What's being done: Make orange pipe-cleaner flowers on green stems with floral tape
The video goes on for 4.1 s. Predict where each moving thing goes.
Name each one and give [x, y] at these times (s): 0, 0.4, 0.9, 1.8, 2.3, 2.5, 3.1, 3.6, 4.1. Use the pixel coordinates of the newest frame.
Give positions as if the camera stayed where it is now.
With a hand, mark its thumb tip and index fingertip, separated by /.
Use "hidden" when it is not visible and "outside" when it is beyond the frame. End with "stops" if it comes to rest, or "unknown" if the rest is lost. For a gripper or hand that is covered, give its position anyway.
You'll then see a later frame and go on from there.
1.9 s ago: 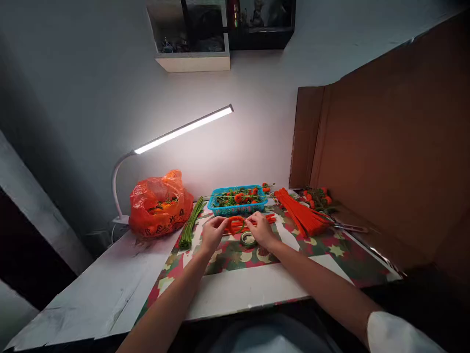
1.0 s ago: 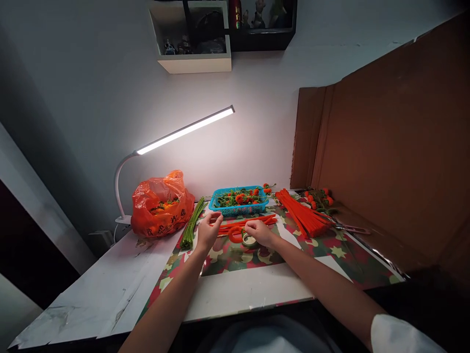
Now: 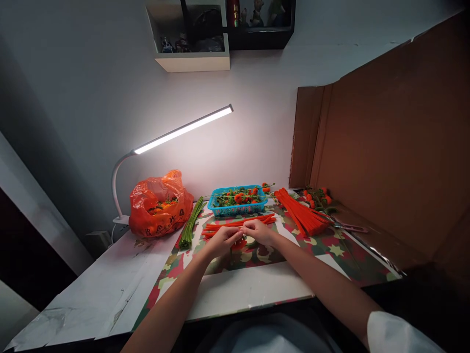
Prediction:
orange pipe-cleaner flower on green stem: [238, 236] [238, 236] [235, 235] [238, 221] [236, 217] [238, 221] [232, 241] stops
left hand: [243, 232]/[239, 244] [241, 230]/[239, 241] [243, 238]/[240, 242] [242, 231]/[239, 224] [218, 212]/[214, 223] [217, 210]/[223, 214] [238, 230]/[240, 242] [237, 230]/[237, 242] [237, 231]/[241, 241]
right hand: [240, 229]/[250, 234] [241, 225]/[251, 231] [239, 229]/[247, 235] [246, 215]/[252, 223] [247, 215]/[253, 221] [246, 216]/[252, 222] [238, 229]/[246, 237] [244, 223]/[253, 228] [247, 219]/[256, 224]

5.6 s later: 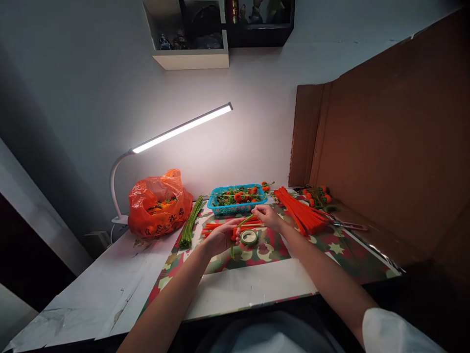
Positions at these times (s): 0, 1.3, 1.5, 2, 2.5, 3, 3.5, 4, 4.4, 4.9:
orange pipe-cleaner flower on green stem: [234, 231] [232, 220] [235, 221] [237, 224] [238, 224] [236, 222] [236, 219] [238, 214] [237, 214] [238, 219]
left hand: [237, 227]/[245, 218] [237, 220]/[231, 221] [238, 223]/[233, 223] [241, 227]/[239, 226] [241, 226]/[241, 225] [233, 219]/[233, 220] [231, 217]/[228, 219] [230, 214]/[226, 219] [230, 214]/[227, 219] [235, 218]/[232, 220]
right hand: [251, 210]/[259, 216] [252, 215]/[246, 217] [243, 216]/[243, 217] [239, 222]/[239, 223] [240, 224]/[240, 225] [240, 224]/[240, 225] [242, 219]/[242, 220] [246, 212]/[248, 214] [246, 211]/[248, 213] [245, 215]/[249, 217]

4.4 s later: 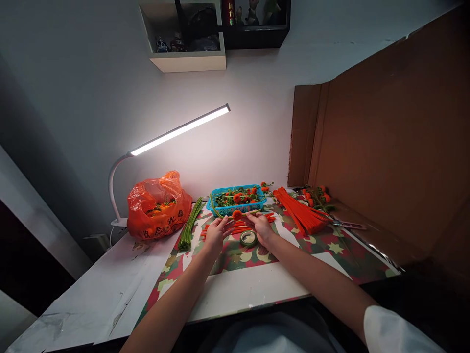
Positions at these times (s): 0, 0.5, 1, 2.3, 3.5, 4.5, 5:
orange pipe-cleaner flower on green stem: [236, 215] [237, 220] [238, 221] [234, 226] [238, 223] stops
left hand: [229, 215]/[226, 220] [234, 219]/[231, 221] [236, 222]/[233, 221] [231, 218]/[228, 223] [239, 222]/[238, 224] stops
right hand: [245, 212]/[247, 214] [244, 216]/[248, 218] [242, 219]/[246, 220] [237, 224]/[239, 223] [240, 219]/[242, 223] [243, 215]/[247, 217] [243, 215]/[247, 218]

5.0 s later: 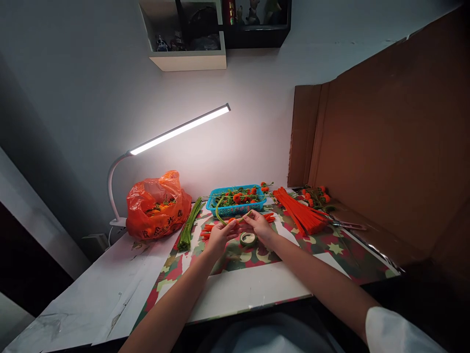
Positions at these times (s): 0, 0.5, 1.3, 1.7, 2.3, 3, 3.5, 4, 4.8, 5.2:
left hand: [237, 220]/[239, 223] [233, 218]/[233, 221] [231, 216]/[230, 219] [236, 221]/[232, 222] [235, 222]/[232, 222] [236, 230]/[236, 226] [239, 224]/[242, 220] [234, 221]/[239, 214] [238, 227]/[243, 224] [238, 224]/[242, 223]
right hand: [243, 215]/[247, 218] [241, 220]/[241, 221] [243, 215]/[243, 218] [241, 219]/[244, 218] [243, 223]/[244, 220] [244, 227]/[243, 223] [240, 226]/[241, 227] [241, 231]/[241, 222] [237, 230]/[240, 232] [237, 231]/[239, 224]

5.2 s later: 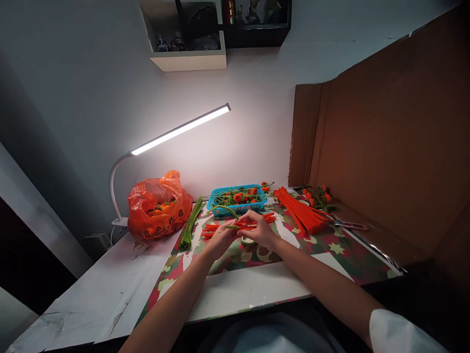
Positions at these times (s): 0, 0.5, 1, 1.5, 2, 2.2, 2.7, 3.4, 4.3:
right hand: [238, 231]/[239, 225] [237, 228]/[236, 227] [239, 226]/[237, 227] [238, 226]/[238, 226] [240, 226]/[241, 223] [242, 222]/[242, 224] [241, 225]/[239, 225] [241, 224]/[242, 226] [241, 229]/[247, 235]

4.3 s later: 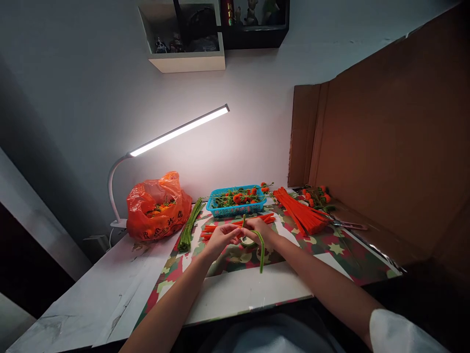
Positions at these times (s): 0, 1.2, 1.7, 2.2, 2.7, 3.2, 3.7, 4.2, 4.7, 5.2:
left hand: [241, 230]/[243, 231] [239, 226]/[240, 226] [241, 230]/[240, 222] [239, 227]/[240, 220] [240, 226]/[239, 227] [238, 224]/[239, 223] [237, 223]/[238, 223] [238, 225]/[234, 220] [240, 226]/[240, 222] [241, 230]/[241, 228]
right hand: [241, 230]/[246, 236] [243, 229]/[242, 235] [240, 224]/[244, 230] [245, 227]/[252, 228] [242, 222]/[241, 224] [239, 224]/[240, 220] [241, 225]/[240, 221] [239, 226]/[239, 220] [242, 222]/[241, 218] [243, 228]/[243, 224]

